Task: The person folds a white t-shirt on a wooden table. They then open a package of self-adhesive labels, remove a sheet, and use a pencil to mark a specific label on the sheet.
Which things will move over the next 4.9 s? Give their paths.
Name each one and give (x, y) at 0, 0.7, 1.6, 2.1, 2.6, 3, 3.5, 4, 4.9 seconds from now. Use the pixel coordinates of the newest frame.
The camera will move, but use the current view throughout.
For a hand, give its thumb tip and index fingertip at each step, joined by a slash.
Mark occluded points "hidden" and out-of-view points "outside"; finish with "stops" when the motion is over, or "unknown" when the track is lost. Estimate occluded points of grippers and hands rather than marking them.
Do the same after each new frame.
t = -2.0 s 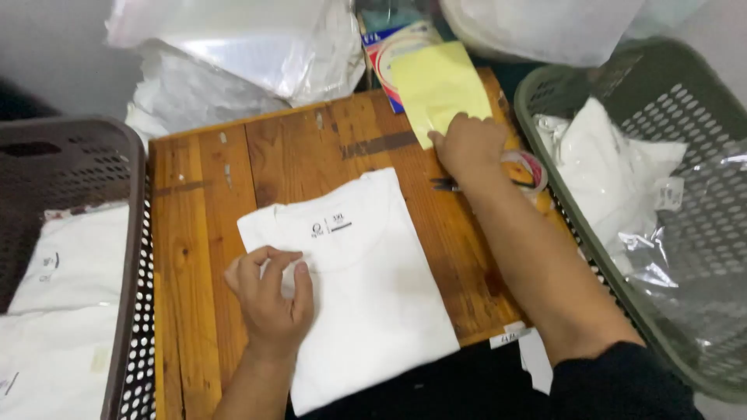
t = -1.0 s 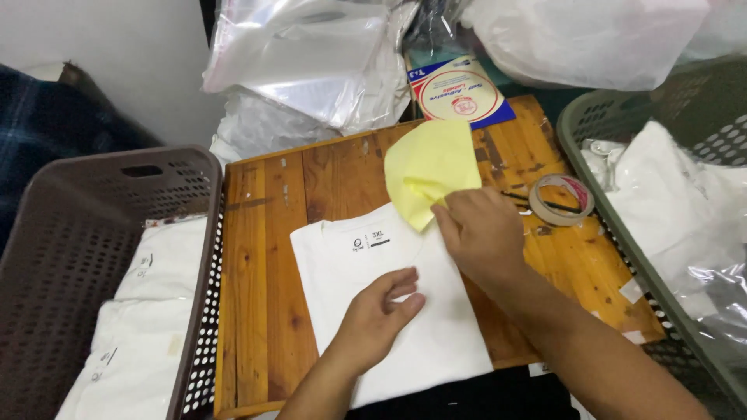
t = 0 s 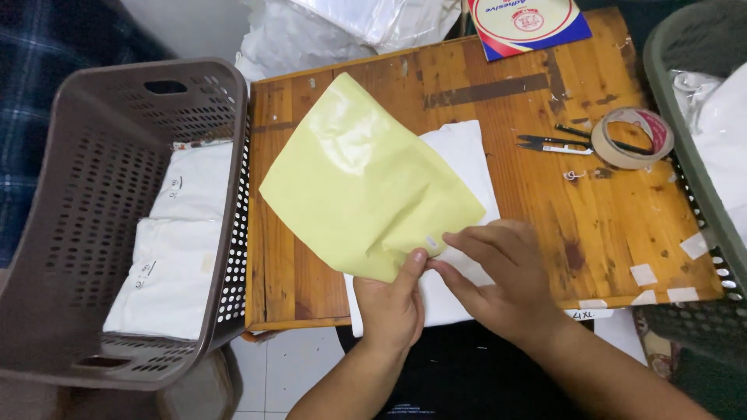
yellow label backing sheet: (368, 181) (229, 189) (218, 199) (216, 198) (231, 199) (268, 198) (457, 102) (560, 73) (550, 79)
white folded t-shirt: (449, 216) (449, 216) (449, 216) (449, 216) (449, 216) (449, 216) (449, 216) (449, 216) (402, 233)
small white sticker: (432, 243) hidden hidden hidden hidden (413, 221) stops
left hand: (421, 249)/(398, 217) (319, 249)/(288, 234) (289, 240)/(262, 233) (292, 244)/(267, 238) (290, 245)/(265, 238) (310, 246)/(288, 237) (399, 257)/(386, 232) (411, 259)/(414, 247) (360, 279)/(347, 252)
right hand: (434, 261)/(448, 239) (468, 228)/(472, 218) (424, 220)/(418, 209) (417, 224)/(415, 218) (412, 221)/(420, 216) (434, 200)/(435, 194) (523, 118)/(521, 101) (627, 61)/(621, 58) (460, 311)/(432, 295)

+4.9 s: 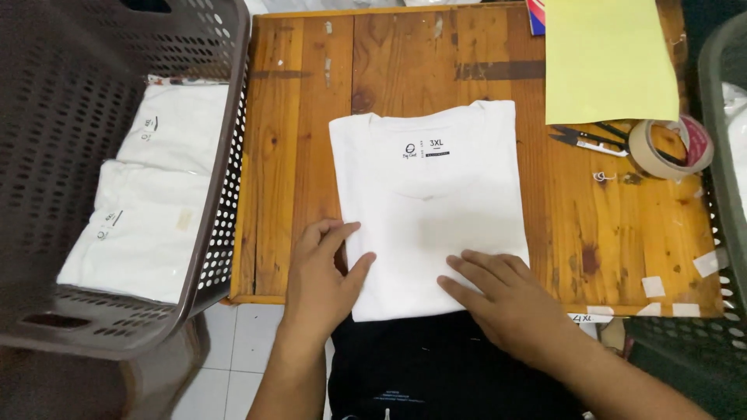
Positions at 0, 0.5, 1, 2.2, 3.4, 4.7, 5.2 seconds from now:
white folded t-shirt: (430, 212) (440, 195) (442, 190) (439, 193) (443, 187) (449, 185) (442, 182)
small white sticker: (427, 197) (437, 181) (430, 179) (445, 199) (444, 199) hidden hidden
left hand: (369, 255)/(356, 224) (347, 199)/(333, 161) (342, 195)/(331, 171) (386, 330)/(371, 249) (378, 265)/(367, 233) (405, 160)/(407, 160) (396, 154)/(374, 113)
right hand: (471, 300)/(444, 281) (528, 251)/(501, 240) (526, 246)/(509, 234) (470, 287)/(464, 210) (530, 281)/(528, 238) (506, 189)/(567, 92) (508, 142)/(515, 117)

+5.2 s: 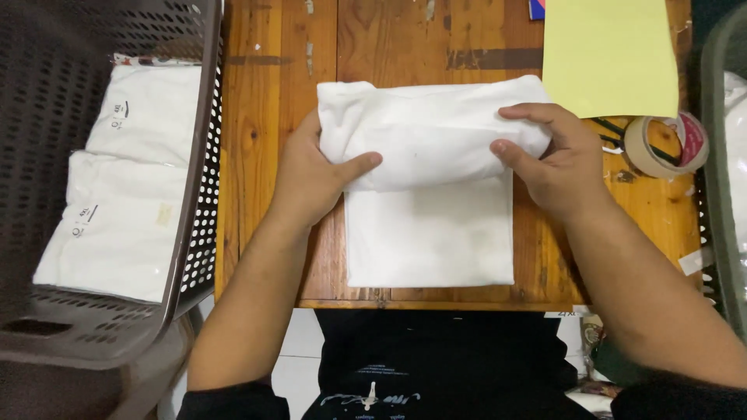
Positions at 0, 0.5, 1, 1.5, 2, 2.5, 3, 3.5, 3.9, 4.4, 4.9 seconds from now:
yellow label backing sheet: (609, 52) (609, 52) (609, 52) (610, 44) (632, 61) stops
white folded t-shirt: (430, 181) (425, 146) (425, 133) (436, 145) stops
self-adhesive label package: (537, 9) (537, 9) (537, 9) (537, 9) outside outside outside (475, 87) (443, 106) (448, 158) (466, 187)
left hand: (379, 158)/(356, 112) (367, 106)/(335, 63) (367, 54)/outside (454, 119)/(472, 81) (486, 177)/(490, 107) (483, 210)/(492, 146) (497, 200)/(502, 137) (442, 117)/(420, 84) (417, 154)/(390, 114) (407, 140)/(307, 79) (407, 165)/(386, 122)
right hand: (498, 143)/(507, 117) (491, 96)/(520, 20) (477, 55)/outside (520, 40)/outside (521, 19)/outside outside outside (613, 111)/(570, 109) (535, 166)/(548, 119) (530, 163)/(537, 128) (543, 166)/(529, 148)

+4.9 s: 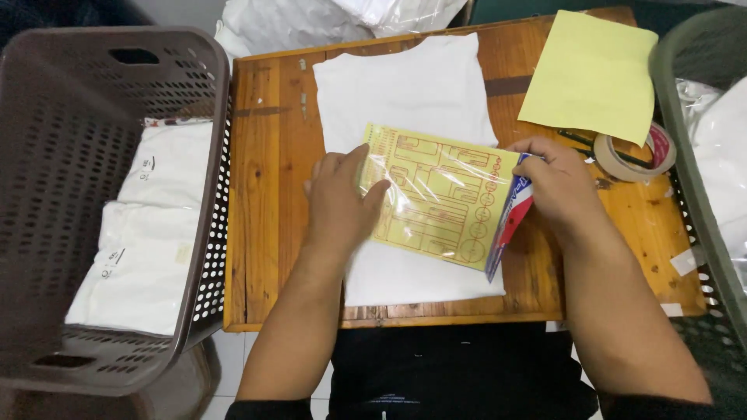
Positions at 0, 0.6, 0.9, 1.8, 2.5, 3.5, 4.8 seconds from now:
self-adhesive label package: (441, 201) (467, 228) (473, 224) (464, 221) (467, 210) (477, 194) (479, 187)
left hand: (386, 185)/(365, 150) (380, 190)/(385, 158) (384, 187)/(394, 181) (416, 199)/(407, 191) (395, 186)/(393, 190) (372, 172)/(367, 181) (398, 192)/(385, 212)
right hand: (507, 175)/(494, 162) (499, 169)/(515, 167) (505, 159)/(522, 157) (504, 158)/(523, 156) (514, 154)/(533, 154) (522, 134)/(542, 137) (530, 133)/(552, 133)

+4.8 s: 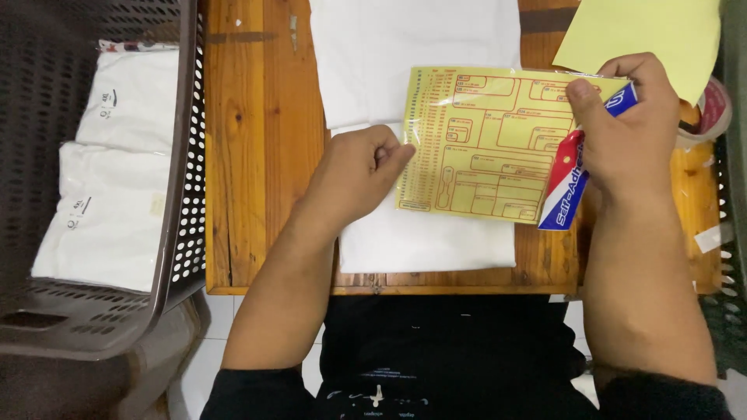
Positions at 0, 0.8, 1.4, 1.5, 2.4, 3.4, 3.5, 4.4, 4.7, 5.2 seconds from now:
self-adhesive label package: (508, 146) (510, 148) (515, 140) (515, 140) (515, 128) (507, 109) (512, 104) (499, 108) (500, 109) (508, 114)
left hand: (408, 147)/(391, 171) (387, 153)/(375, 168) (395, 144)/(424, 112) (391, 159)/(423, 127) (396, 161)/(412, 123) (371, 126)/(375, 119) (372, 123)/(374, 109) (379, 127)/(388, 115) (382, 135)/(391, 123) (390, 132)/(401, 129)
right hand: (577, 81)/(604, 81) (582, 84)/(609, 85) (591, 77)/(616, 83) (588, 78)/(616, 81) (597, 70)/(626, 73) (630, 66)/(647, 46) (636, 61)/(664, 40) (621, 61)/(634, 38) (624, 68)/(639, 41) (626, 74)/(642, 45)

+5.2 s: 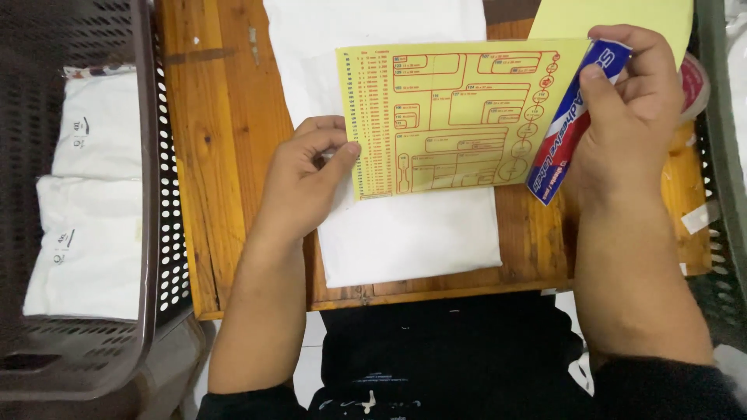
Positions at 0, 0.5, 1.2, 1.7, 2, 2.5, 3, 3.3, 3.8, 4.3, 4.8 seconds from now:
left hand: (356, 147)/(367, 142) (362, 148)/(369, 147) (357, 139)/(361, 137) (347, 147)/(366, 136) (340, 159)/(364, 138) (344, 141)/(359, 140) (349, 140)/(360, 140) (352, 142)/(361, 142) (350, 143)/(352, 147) (352, 143)/(332, 161) (342, 134)/(340, 141)
right hand: (588, 69)/(601, 40) (591, 62)/(604, 38) (595, 60)/(613, 35) (600, 68)/(618, 40) (596, 64)/(619, 39) (590, 56)/(615, 20) (581, 58)/(575, 55) (587, 50)/(580, 42) (553, 69)/(575, 51) (558, 67)/(574, 62) (559, 65)/(578, 62)

